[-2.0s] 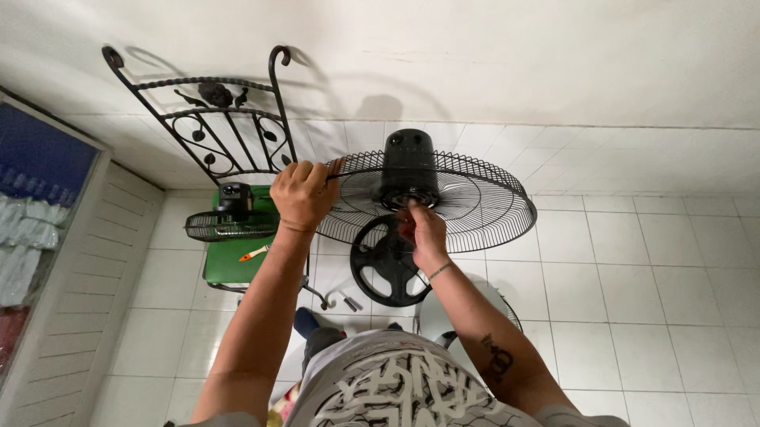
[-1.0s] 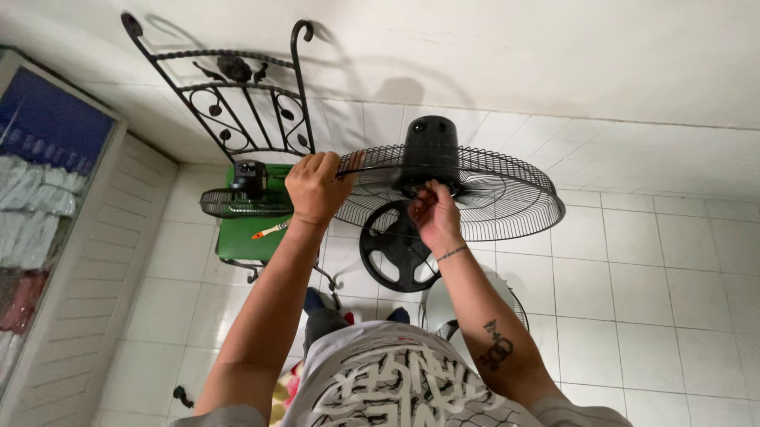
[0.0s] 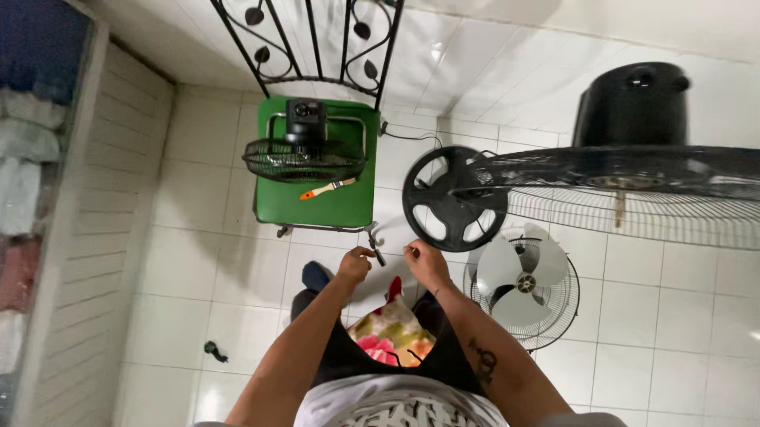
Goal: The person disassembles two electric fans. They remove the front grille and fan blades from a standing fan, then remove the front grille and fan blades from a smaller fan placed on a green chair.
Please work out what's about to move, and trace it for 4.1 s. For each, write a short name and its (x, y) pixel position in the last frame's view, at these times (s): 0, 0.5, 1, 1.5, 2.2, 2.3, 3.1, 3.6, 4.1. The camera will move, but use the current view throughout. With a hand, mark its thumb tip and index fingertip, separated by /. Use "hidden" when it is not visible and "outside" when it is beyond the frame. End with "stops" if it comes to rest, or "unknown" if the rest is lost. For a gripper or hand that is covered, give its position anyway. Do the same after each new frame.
black-handled screwdriver: (378, 254) (378, 254) (360, 254) (379, 231) (575, 210) (588, 207) (610, 207) (636, 213) (597, 229)
left hand: (367, 260)/(375, 254) (356, 260)/(363, 260) (352, 257)/(358, 256) (376, 235)/(381, 234) (539, 154)/(545, 130) (559, 146)/(573, 123) (598, 143)/(615, 138) (580, 145)/(595, 127) (530, 176)/(537, 163)
right hand: (404, 249)/(408, 250) (370, 258)/(374, 257) (367, 262)/(370, 260) (383, 232)/(386, 225) (571, 209)/(586, 207) (580, 205)/(596, 205) (602, 201)/(621, 201) (624, 206)/(644, 208) (588, 220)/(607, 222)

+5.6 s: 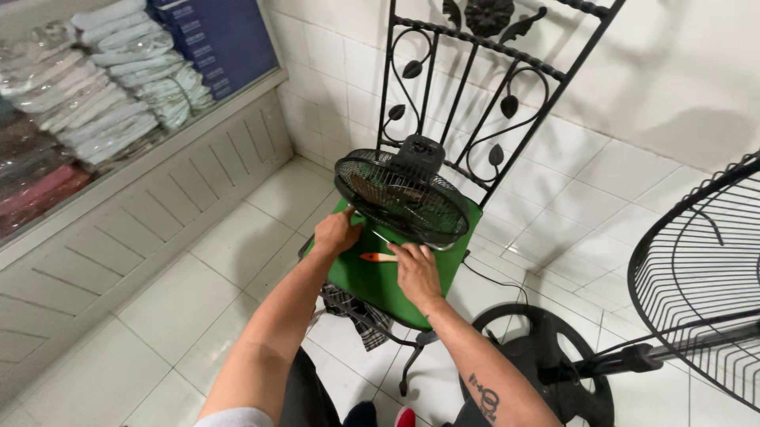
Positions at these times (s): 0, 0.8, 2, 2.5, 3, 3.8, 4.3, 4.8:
black-handled screwdriver: (389, 243) (398, 240) (406, 246) (410, 248) (503, 295) outside outside outside
left hand: (363, 224)/(354, 205) (365, 229)/(352, 206) (372, 231)/(359, 217) (388, 250)/(382, 248) (453, 268)/(460, 256) outside outside outside
right hand: (398, 258)/(391, 245) (404, 257)/(397, 241) (412, 260)/(405, 242) (417, 264)/(412, 248) (510, 311)/(513, 299) outside outside outside

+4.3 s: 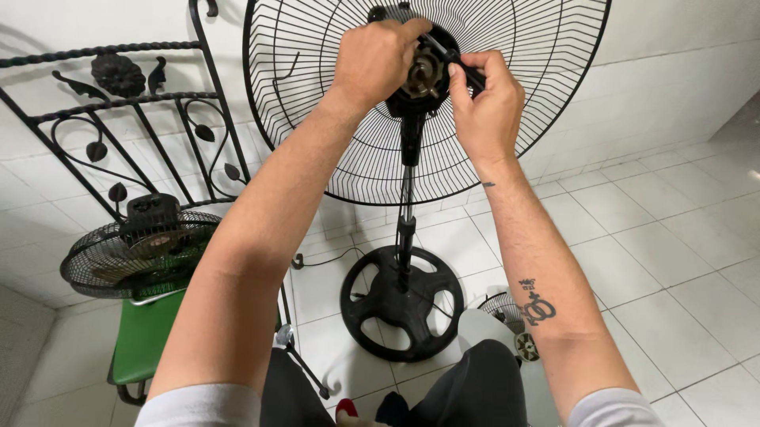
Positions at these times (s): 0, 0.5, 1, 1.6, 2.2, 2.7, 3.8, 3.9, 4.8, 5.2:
black-handled screwdriver: (457, 63) (456, 64) (457, 64) (456, 60) (445, 44) (461, 54) (440, 49) (438, 52) (445, 57) (440, 58)
left hand: (410, 39)/(424, 25) (416, 44)/(422, 29) (420, 43)/(425, 27) (424, 41)/(425, 23) (416, 38)/(426, 22) (414, 35)/(415, 33) (407, 35)/(407, 32) stops
right hand: (453, 65)/(464, 62) (452, 61)/(463, 62) (457, 57)/(465, 62) (457, 53)/(463, 59) (449, 54)/(460, 50) (447, 44)/(470, 39) (459, 63)/(461, 43) (456, 69)/(452, 56) (447, 66)/(466, 44) (438, 74)/(456, 56)

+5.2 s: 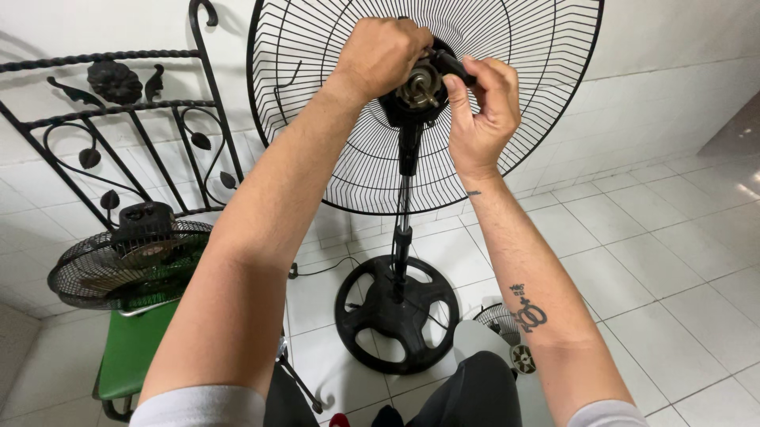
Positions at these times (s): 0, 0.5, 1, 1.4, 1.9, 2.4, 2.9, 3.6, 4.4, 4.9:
left hand: (419, 46)/(417, 46) (420, 45)/(419, 44) (423, 49)/(417, 44) (423, 46)/(417, 42) (426, 51)/(412, 41) (415, 48)/(415, 45) (421, 50)/(415, 42) (418, 52)/(415, 49) (423, 60)/(415, 53) (420, 71)/(414, 66)
right hand: (447, 81)/(465, 65) (455, 73)/(458, 46) (459, 70)/(459, 50) (454, 72)/(473, 47) (457, 65)/(480, 43) (450, 75)/(462, 58) (437, 76)/(451, 57) (455, 77)/(473, 54) (463, 82)/(464, 63) (470, 78)/(478, 58)

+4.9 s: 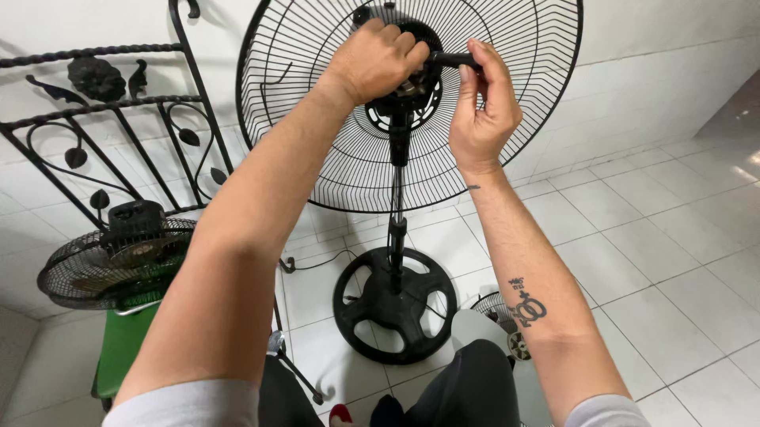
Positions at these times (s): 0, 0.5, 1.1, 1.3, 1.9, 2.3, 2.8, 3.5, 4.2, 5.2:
black-handled screwdriver: (451, 61) (490, 113) (441, 142) (498, 153) (436, 217) (437, 218) (439, 215) (442, 212) (445, 211) (449, 210)
black wire rear fan grille: (405, 85) (405, 85) (405, 85) (405, 85) (411, 92) (418, 94) (413, 91) (412, 77) (408, 62) (399, 64)
left hand: (414, 59)/(408, 53) (421, 62)/(415, 50) (426, 68)/(410, 45) (425, 71)/(411, 46) (418, 63)/(403, 36) (416, 39)/(411, 30) (396, 56)/(398, 58) (400, 45)/(398, 37) (392, 32)/(386, 26) (384, 29)/(376, 24)
right hand: (465, 66)/(473, 46) (522, 105)/(529, 92) (425, 132)/(435, 134) (478, 133)/(503, 137) (449, 180)/(435, 181) (454, 182)/(440, 185) (457, 181)/(445, 184) (463, 176)/(449, 180) (469, 171)/(456, 174) (472, 169)/(459, 174)

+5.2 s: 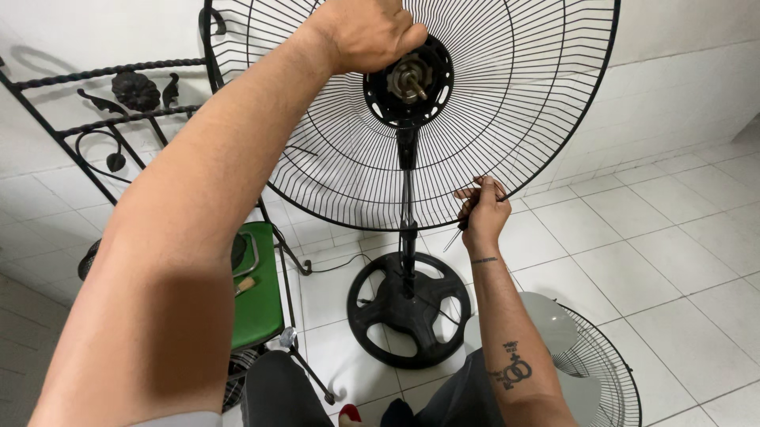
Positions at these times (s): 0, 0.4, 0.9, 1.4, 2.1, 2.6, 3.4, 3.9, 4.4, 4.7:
black-handled screwdriver: (464, 217) (468, 219) (464, 220) (461, 223) (514, 242) (554, 294) (518, 382) (485, 357) (466, 324) (466, 337)
black wire rear fan grille: (408, 82) (413, 85) (409, 77) (414, 73) (500, 78) (581, 141) (557, 260) (501, 262) (475, 255) (467, 256)
small metal screws: hidden hidden hidden hidden (451, 167) (502, 236) (455, 270) (422, 305) (411, 322) (411, 320)
left hand: (404, 33)/(396, 28) (408, 37)/(395, 33) (402, 32)/(393, 28) (402, 26)/(403, 2) (438, 131)/(447, 170) (494, 210)/(500, 237) (459, 252)/(459, 265) (423, 291)/(429, 289) (412, 310)/(418, 308) (414, 307)/(419, 306)
right hand: (491, 176)/(477, 181) (494, 178)/(479, 181) (493, 177)/(478, 181) (492, 180)/(477, 182) (557, 201)/(539, 201) (612, 264)/(593, 260) (562, 370)/(551, 366) (513, 338)/(504, 336) (487, 305)/(479, 307) (473, 303)/(469, 317)

